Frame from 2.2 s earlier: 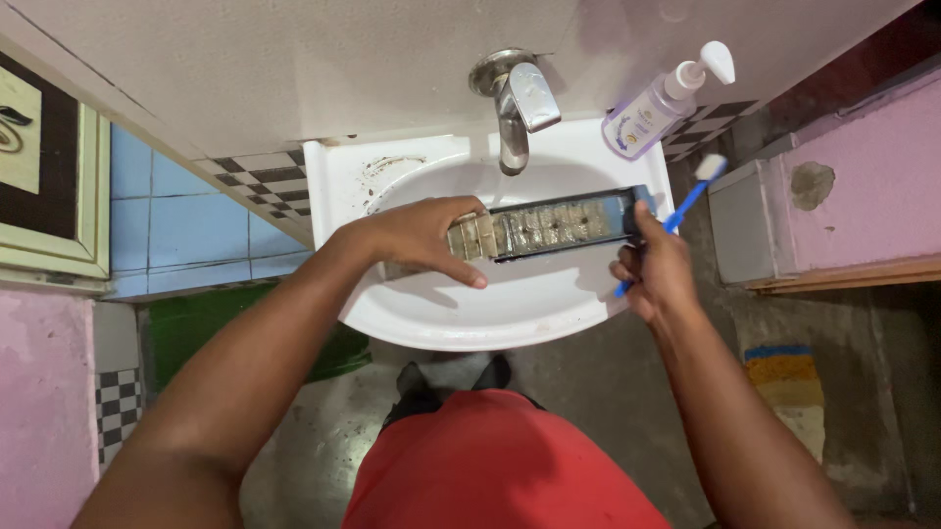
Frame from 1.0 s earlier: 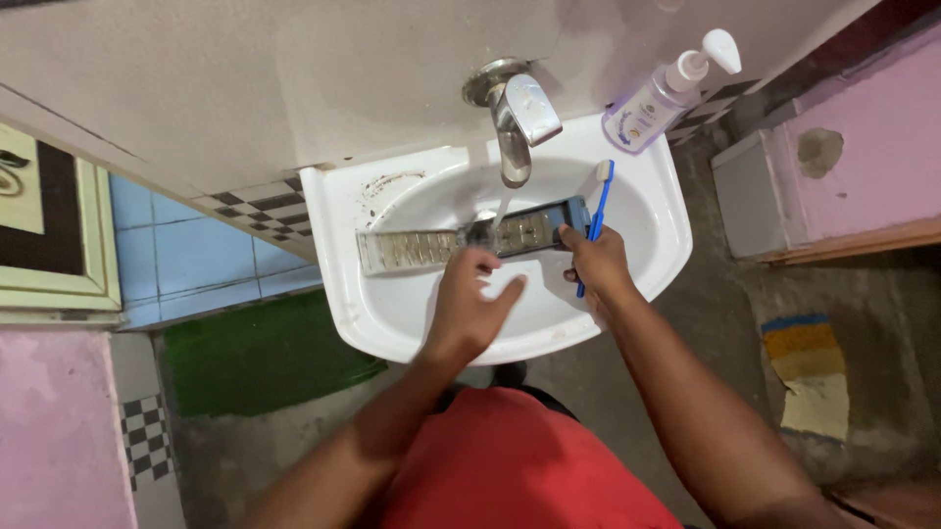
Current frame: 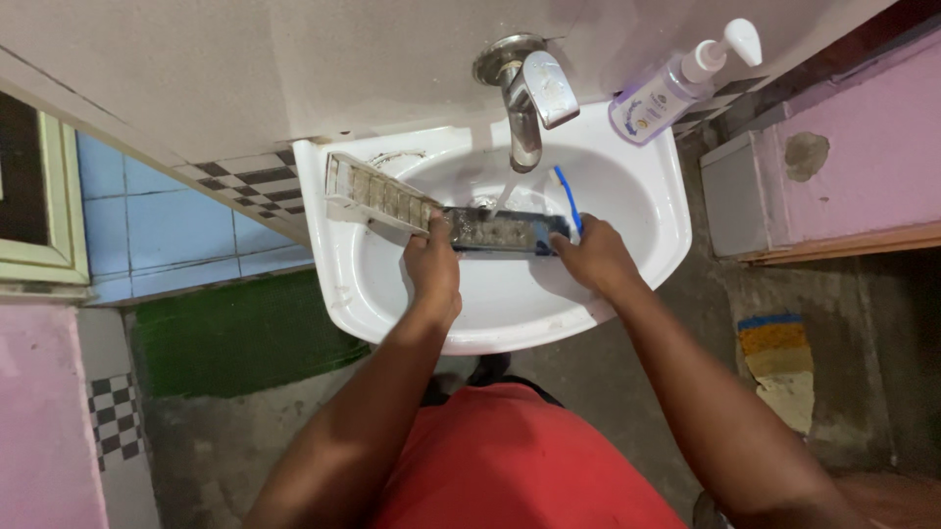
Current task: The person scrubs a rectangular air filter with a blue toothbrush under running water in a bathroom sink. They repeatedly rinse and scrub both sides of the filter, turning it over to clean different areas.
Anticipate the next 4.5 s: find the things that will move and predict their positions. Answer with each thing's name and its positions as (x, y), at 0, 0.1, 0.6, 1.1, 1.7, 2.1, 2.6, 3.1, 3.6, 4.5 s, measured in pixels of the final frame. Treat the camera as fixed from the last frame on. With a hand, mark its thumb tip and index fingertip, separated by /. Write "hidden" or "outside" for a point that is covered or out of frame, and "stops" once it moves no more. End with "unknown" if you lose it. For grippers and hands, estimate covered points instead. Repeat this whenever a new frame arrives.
blue toothbrush: (575, 217) (577, 222) (524, 255) (519, 255) (531, 256) (523, 237) (521, 223) (521, 214) (506, 227) (506, 227)
left hand: (436, 212)/(448, 220) (437, 213)/(446, 222) (479, 250)/(459, 214) (488, 252)/(463, 215) (490, 251)/(463, 211) (488, 247)/(460, 206) (483, 242)/(458, 203) (474, 241)/(448, 197) stops
right hand: (552, 235)/(573, 229) (567, 243)/(579, 240) (538, 273)/(529, 249) (536, 279)/(524, 257) (551, 279)/(534, 253) (531, 225)/(544, 241) (521, 217)/(539, 223) (519, 209)/(547, 216) (506, 220)/(534, 224) (503, 224)/(534, 233)

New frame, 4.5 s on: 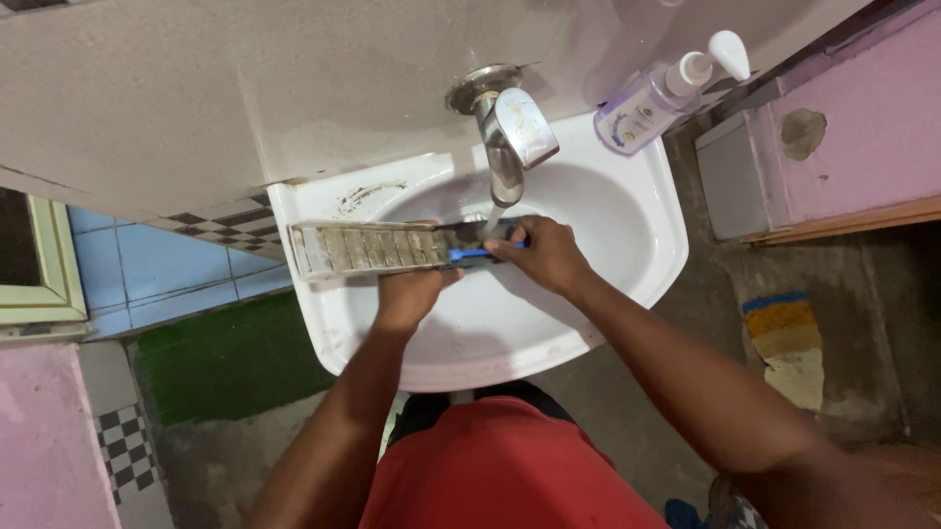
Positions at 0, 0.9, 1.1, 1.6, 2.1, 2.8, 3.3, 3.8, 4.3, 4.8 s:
blue toothbrush: (496, 251) (524, 231) (492, 226) (507, 229) (509, 228) (509, 231) (496, 265) (491, 260) (498, 264) (498, 273)
right hand: (492, 249)/(525, 255) (520, 229)/(554, 236) (497, 221)/(526, 221) (505, 225)/(539, 233) (511, 225)/(541, 233) (510, 231)/(542, 235) (503, 273)/(511, 270) (495, 267)/(496, 261) (504, 268)/(504, 268) (505, 281)/(505, 282)

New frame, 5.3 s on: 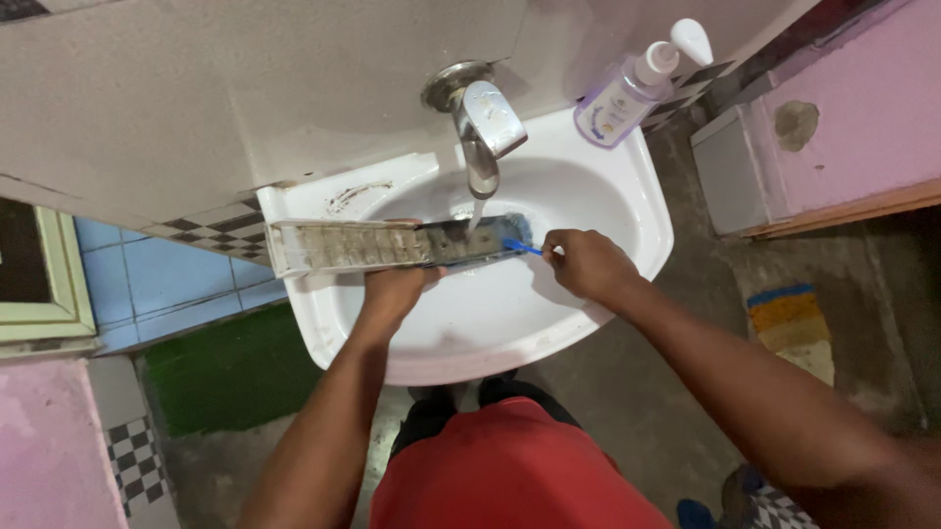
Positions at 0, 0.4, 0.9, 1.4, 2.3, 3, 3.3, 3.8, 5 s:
hinged blue and white filter: (422, 244) (426, 244) (423, 243) (418, 243) (387, 254) (378, 272) (389, 275) (405, 280) (420, 267)
blue toothbrush: (543, 253) (531, 253) (488, 265) (516, 232) (572, 227) (582, 220) (590, 202) (519, 271) (509, 248)
left hand: (448, 266)/(422, 225) (448, 268)/(421, 228) (447, 267)/(420, 226) (442, 274)/(422, 225) (393, 264)/(384, 228) (415, 297)/(381, 242) (428, 301)/(392, 247) (442, 302)/(409, 252) (459, 288)/(418, 252)
right hand: (555, 262)/(548, 259) (536, 258)/(536, 258) (495, 272)/(493, 268) (518, 223)/(537, 233) (562, 249)/(582, 232) (573, 235)/(580, 234) (582, 220)/(569, 225) (524, 275)/(556, 260) (516, 258)/(520, 256)

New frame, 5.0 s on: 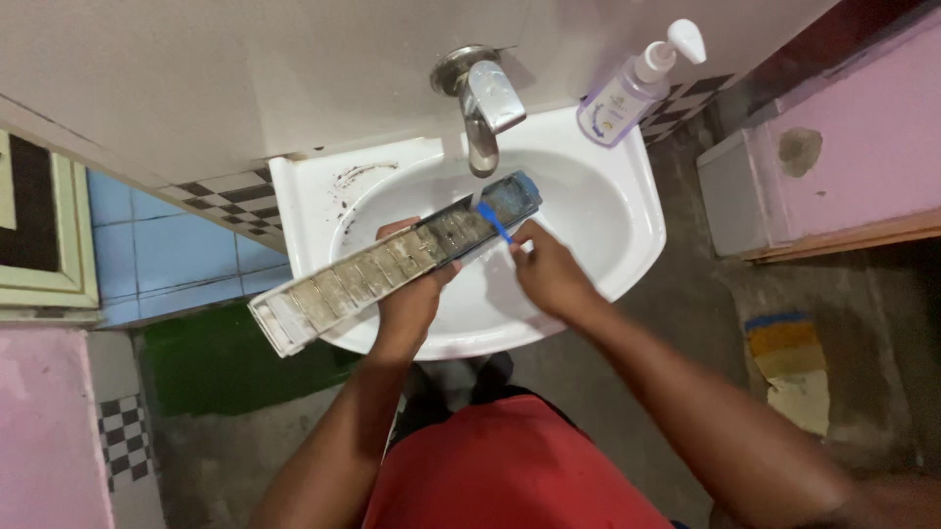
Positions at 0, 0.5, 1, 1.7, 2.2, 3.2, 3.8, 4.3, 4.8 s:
hinged blue and white filter: (421, 248) (407, 245) (380, 243) (381, 260) (392, 279) (405, 273) (419, 284) (415, 284) (421, 297)
blue toothbrush: (509, 240) (567, 231) (566, 225) (507, 259) (517, 254) (517, 253) (507, 224) (565, 212) (505, 224)
left hand: (457, 272)/(420, 234) (435, 269)/(405, 220) (403, 255)/(381, 210) (417, 286)/(380, 237) (432, 291)/(395, 248) (446, 284)/(408, 242) (455, 291)/(421, 252) stops
right hand: (514, 249)/(519, 248) (556, 247)/(571, 239) (557, 247)/(572, 231) (519, 270)/(510, 258) (528, 261)/(520, 258) (525, 261)/(520, 256) (537, 238)/(530, 231) (569, 222)/(570, 215) (509, 226)/(517, 230)

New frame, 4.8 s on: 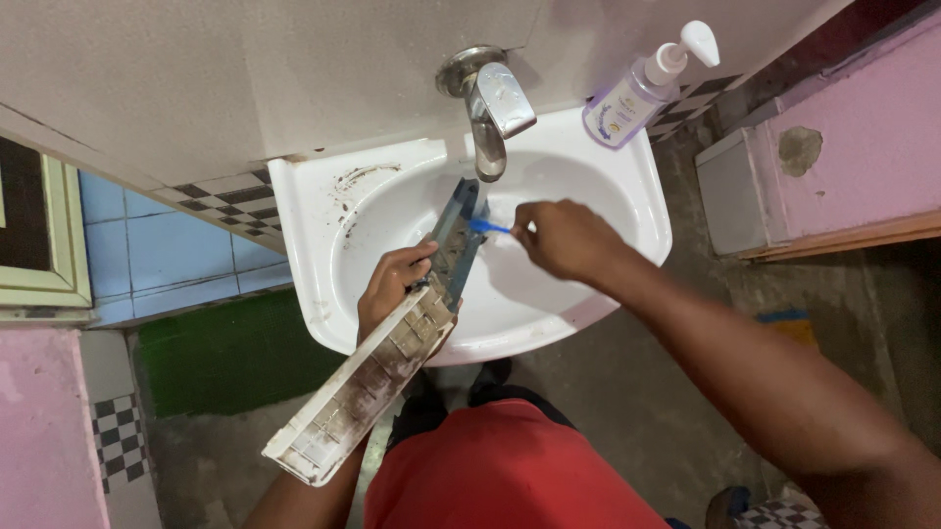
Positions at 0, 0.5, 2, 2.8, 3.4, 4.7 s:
hinged blue and white filter: (429, 306) (446, 295) (457, 308) (457, 302) (403, 262) (452, 209)
blue toothbrush: (513, 231) (511, 265) (524, 260) (514, 273) (561, 237) (563, 244)
left hand: (460, 297)/(428, 267) (463, 294)/(452, 260) (476, 306)/(456, 271) (478, 302)/(455, 268) (437, 289)/(410, 238) (432, 221)/(467, 211)
right hand: (517, 233)/(525, 237) (520, 270)/(526, 275) (529, 262)/(535, 265) (521, 277)/(527, 281) (568, 244)/(573, 240) (574, 246)/(572, 242)

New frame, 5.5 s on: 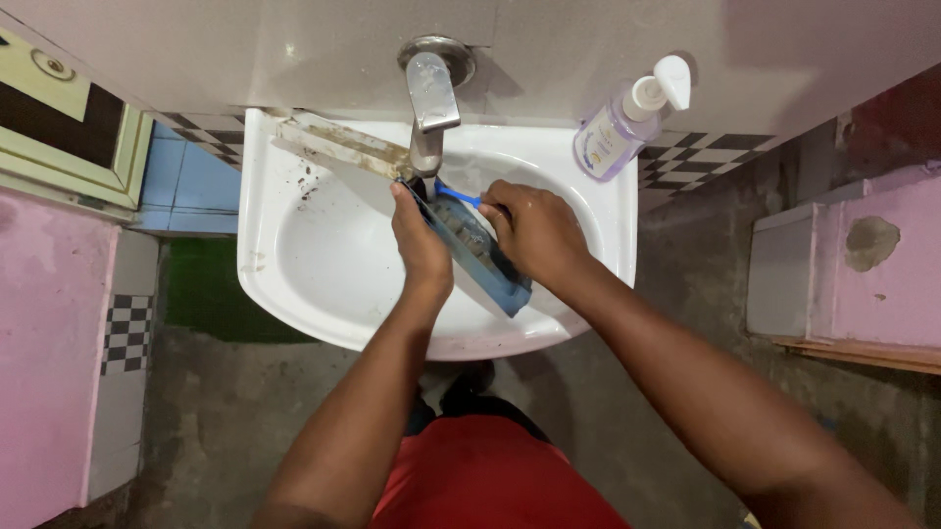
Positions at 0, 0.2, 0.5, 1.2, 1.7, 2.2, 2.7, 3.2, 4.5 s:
hinged blue and white filter: (415, 182) (404, 183) (394, 174) (370, 177) (349, 171) (339, 180) (338, 165) (338, 159) (290, 171)
blue toothbrush: (479, 203) (507, 243) (543, 264) (518, 252) (495, 240) (504, 251) (498, 246) (547, 234) (470, 220)
left hand: (396, 191)/(440, 189) (378, 194)/(425, 190) (373, 191)/(419, 183) (361, 211)/(398, 190) (327, 203)/(362, 178) (311, 210)/(360, 181) (315, 199)/(354, 172) (315, 192)/(370, 157) (349, 214)/(377, 173)
right hand: (484, 213)/(492, 208) (513, 249)/(521, 247) (549, 270)/(555, 270) (528, 260)/(532, 255) (504, 252)/(510, 251) (513, 260)/(519, 262) (508, 256)/(519, 258) (550, 243)/(556, 235) (439, 258)/(444, 215)

